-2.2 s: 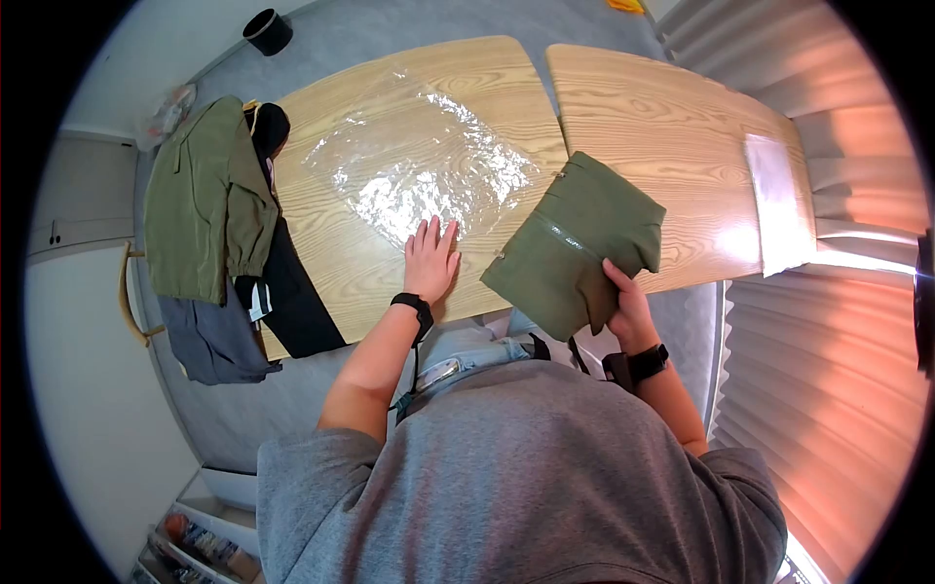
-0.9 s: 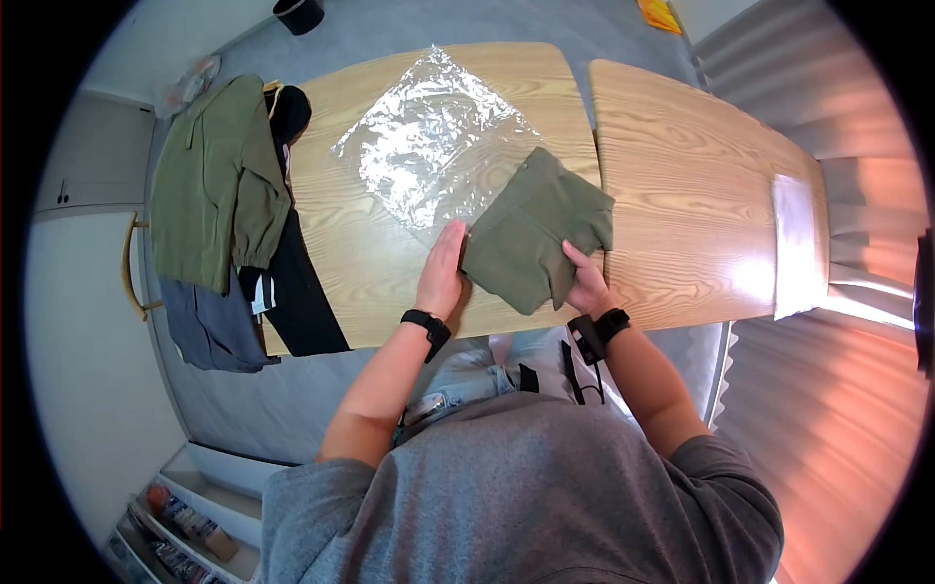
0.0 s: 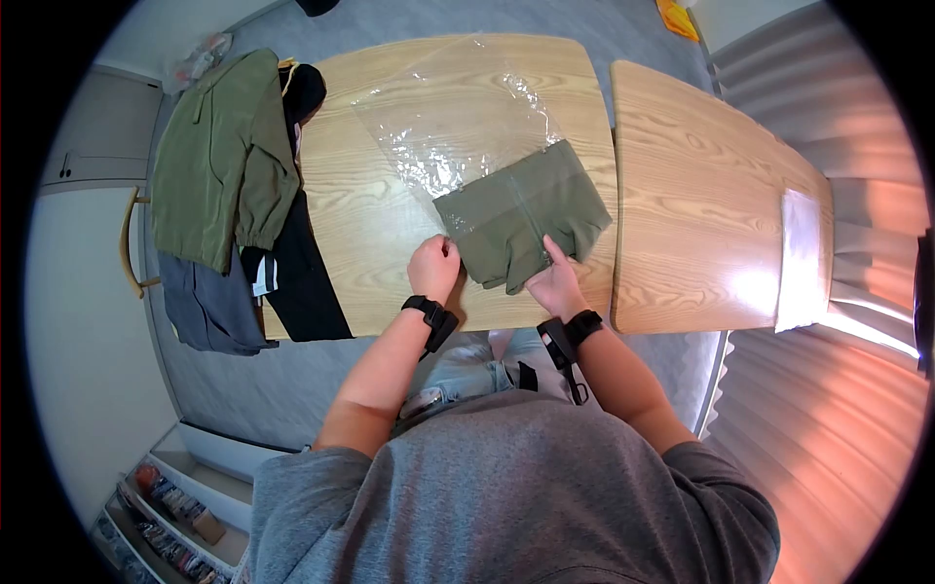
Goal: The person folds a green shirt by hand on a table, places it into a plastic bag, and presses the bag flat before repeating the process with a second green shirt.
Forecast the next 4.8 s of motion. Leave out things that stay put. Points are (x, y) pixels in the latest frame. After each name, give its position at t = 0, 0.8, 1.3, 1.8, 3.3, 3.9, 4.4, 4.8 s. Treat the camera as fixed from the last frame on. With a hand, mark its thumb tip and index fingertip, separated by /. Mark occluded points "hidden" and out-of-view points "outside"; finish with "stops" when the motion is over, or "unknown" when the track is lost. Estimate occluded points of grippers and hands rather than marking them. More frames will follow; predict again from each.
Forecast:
folded green shirt: (522, 215) (507, 198) (478, 148) (469, 114) (480, 163) (482, 173) stops
clear plastic bag: (460, 128) (464, 126) (467, 135) (479, 149) (483, 207) (489, 209) (485, 193) (483, 179)
left hand: (452, 236)/(445, 246) (540, 267)/(541, 248) (534, 264)/(528, 235) (530, 311)/(517, 268) (419, 210)/(410, 221) (411, 251)/(431, 233) (414, 229)/(425, 225) (404, 205)/(413, 226)
right hand: (549, 230)/(532, 225) (527, 219)/(505, 221) (492, 173)/(481, 173) (484, 132)/(468, 139) (562, 205)/(562, 209) (580, 231)/(552, 218) (568, 221)/(556, 213) (568, 198)/(558, 208)

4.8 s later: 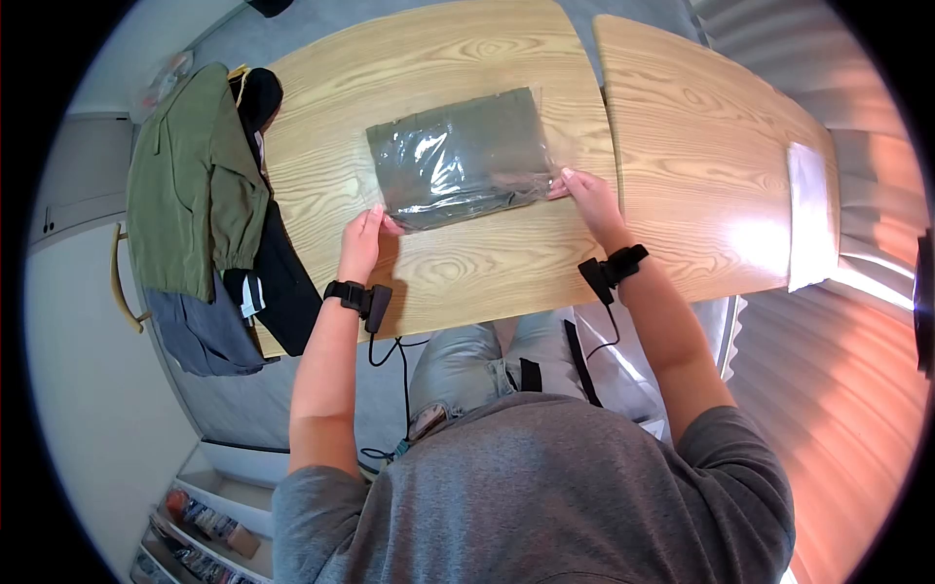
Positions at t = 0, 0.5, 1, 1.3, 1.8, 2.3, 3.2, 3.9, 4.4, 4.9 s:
folded green shirt: (460, 158) (462, 171) (457, 169) (456, 172) (443, 168) (445, 160) (445, 160) (438, 157) stops
clear plastic bag: (462, 161) (467, 170) (460, 166) (460, 169) (450, 166) (450, 159) (448, 159) (446, 154) stops
left hand: (379, 202)/(393, 223) (384, 207)/(394, 228) (382, 210)/(391, 230) (381, 211)/(392, 230) (371, 207)/(368, 200) (455, 180)/(440, 137) (455, 179)/(442, 139) (446, 181)/(437, 143) (440, 185)/(433, 141) unknown
right hand: (560, 170)/(550, 183) (575, 169)/(563, 187) (555, 150)/(550, 164) (546, 160)/(551, 157) (460, 159)/(464, 127) (455, 158)/(453, 121) (454, 160)/(451, 121) (451, 167)/(436, 133) stops

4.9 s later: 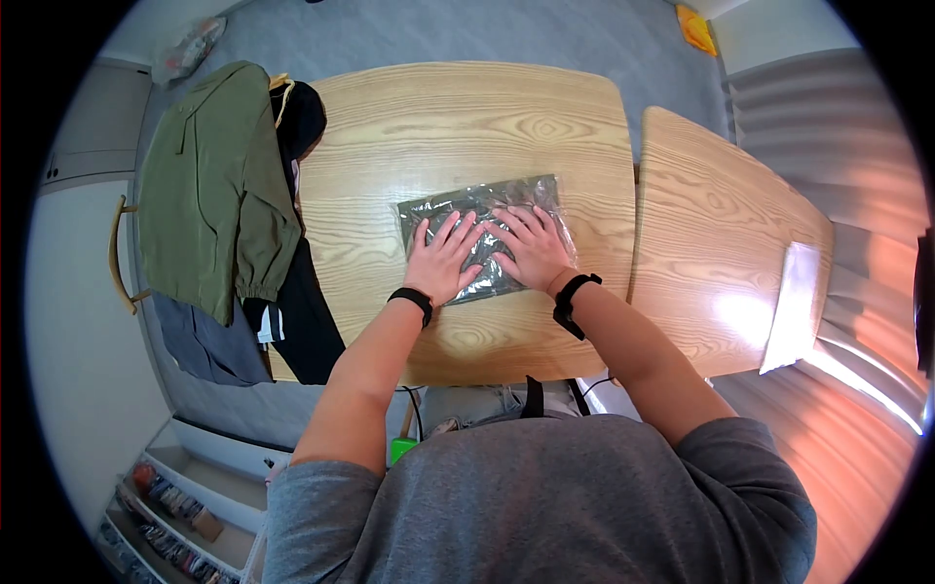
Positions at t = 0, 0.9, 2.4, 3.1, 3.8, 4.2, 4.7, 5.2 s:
folded green shirt: (484, 237) (481, 236) (484, 241) (478, 274) (494, 282) (499, 291) (492, 278) (489, 276)
clear plastic bag: (485, 237) (484, 236) (486, 239) (482, 273) (494, 282) (499, 291) (494, 278) (491, 276)
right hand: (496, 250)/(488, 220) (496, 249)/(486, 222) (537, 280)/(537, 256) (554, 283)/(569, 241) (561, 278)/(568, 262) (527, 308)/(534, 279) (497, 304)/(493, 269) (496, 300)/(492, 265)

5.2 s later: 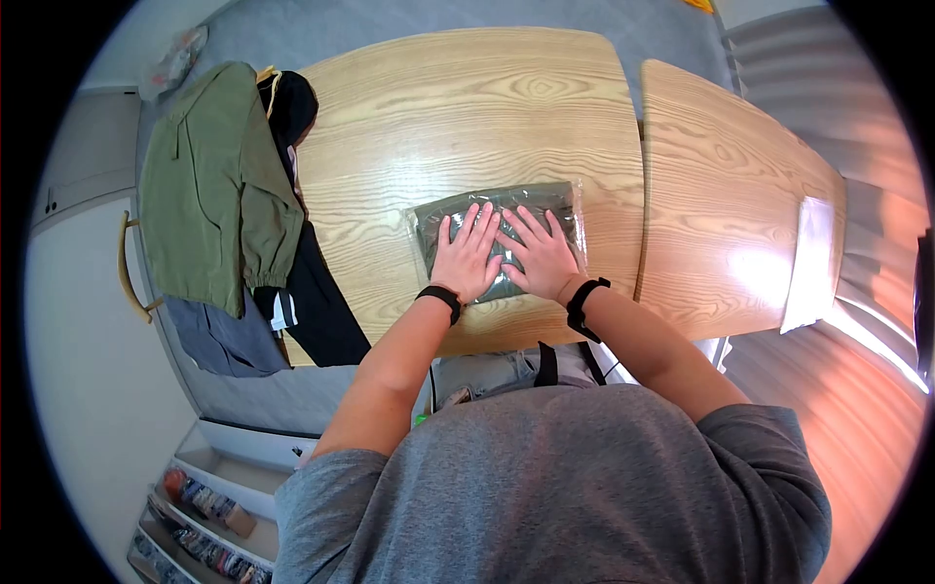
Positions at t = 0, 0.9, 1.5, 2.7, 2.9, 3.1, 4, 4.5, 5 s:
folded green shirt: (497, 239) (496, 243) (494, 242) (515, 244) (516, 234) (519, 239) (742, 187) (760, 153) (759, 154)
clear plastic bag: (498, 239) (498, 243) (496, 242) (515, 244) (518, 234) (521, 239) (743, 188) (762, 155) (759, 155)
right hand: (506, 264)/(499, 229) (506, 263)/(497, 228) (505, 261)/(495, 226) (594, 240)/(583, 243) (605, 257)/(572, 256) (566, 268)/(542, 271) (745, 204)/(742, 193) (764, 166)/(753, 174) (696, 250)/(694, 261)

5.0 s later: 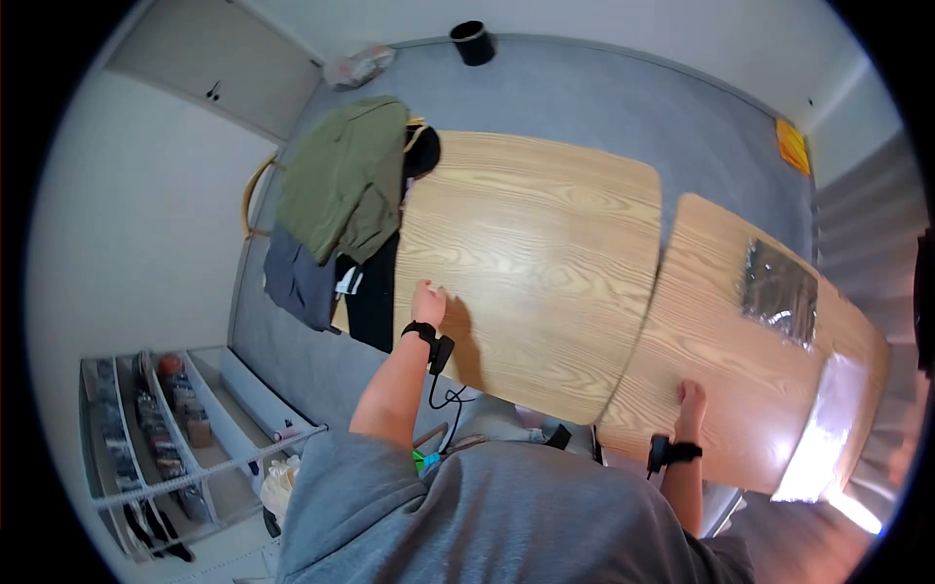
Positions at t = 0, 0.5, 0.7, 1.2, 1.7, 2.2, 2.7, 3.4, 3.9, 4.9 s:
green long-sleeved collared shirt: (343, 178) (340, 181) (342, 173) (294, 184) (327, 265) (502, 121) (582, 255) (504, 278) (521, 273) (521, 290)
left hand: (441, 287)/(429, 279) (332, 255)/(317, 241) (310, 226)/(308, 222) (189, 197)/(194, 180) (176, 228)/(184, 219) (269, 30)/(278, 17) (359, 240)/(369, 238) (409, 330)/(422, 319) (417, 339)/(429, 326) (417, 339)/(426, 334)
right hand: (689, 374)/(683, 383) (602, 376)/(597, 377) (553, 355)/(548, 357) (378, 293)/(413, 256) (497, 274)/(497, 251) unknown

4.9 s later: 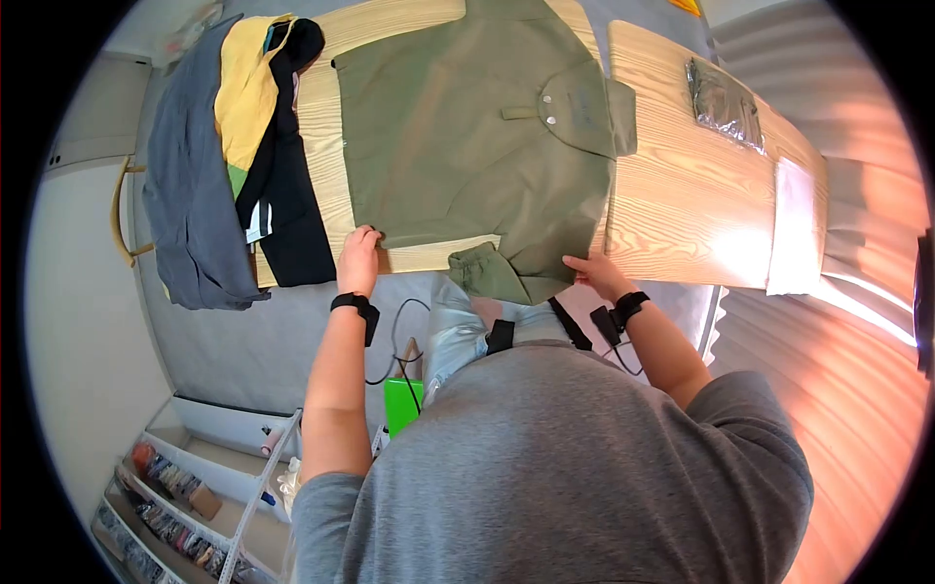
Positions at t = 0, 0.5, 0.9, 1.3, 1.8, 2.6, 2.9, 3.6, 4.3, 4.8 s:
green long-sleeved collared shirt: (475, 139) (482, 140) (475, 115) (482, 117) (485, 143) (501, 136) (493, 142) (503, 128) (524, 130) (517, 135)
left hand: (370, 243)/(378, 232) (353, 246)/(358, 236) (345, 164)/(327, 147) (354, 190)/(329, 195) (358, 223)/(345, 235) (376, 203)/(373, 183) (363, 203)/(361, 185) (433, 102)/(449, 76) (484, 38)/(493, 35) (401, 92)/(420, 83)
right hand: (565, 254)/(562, 256) (594, 244)/(580, 240) (608, 120)/(594, 116) (585, 167)/(610, 155) (594, 209)/(610, 211) (641, 139)/(624, 139) (587, 192)/(596, 188) (610, 219)/(613, 214) stops

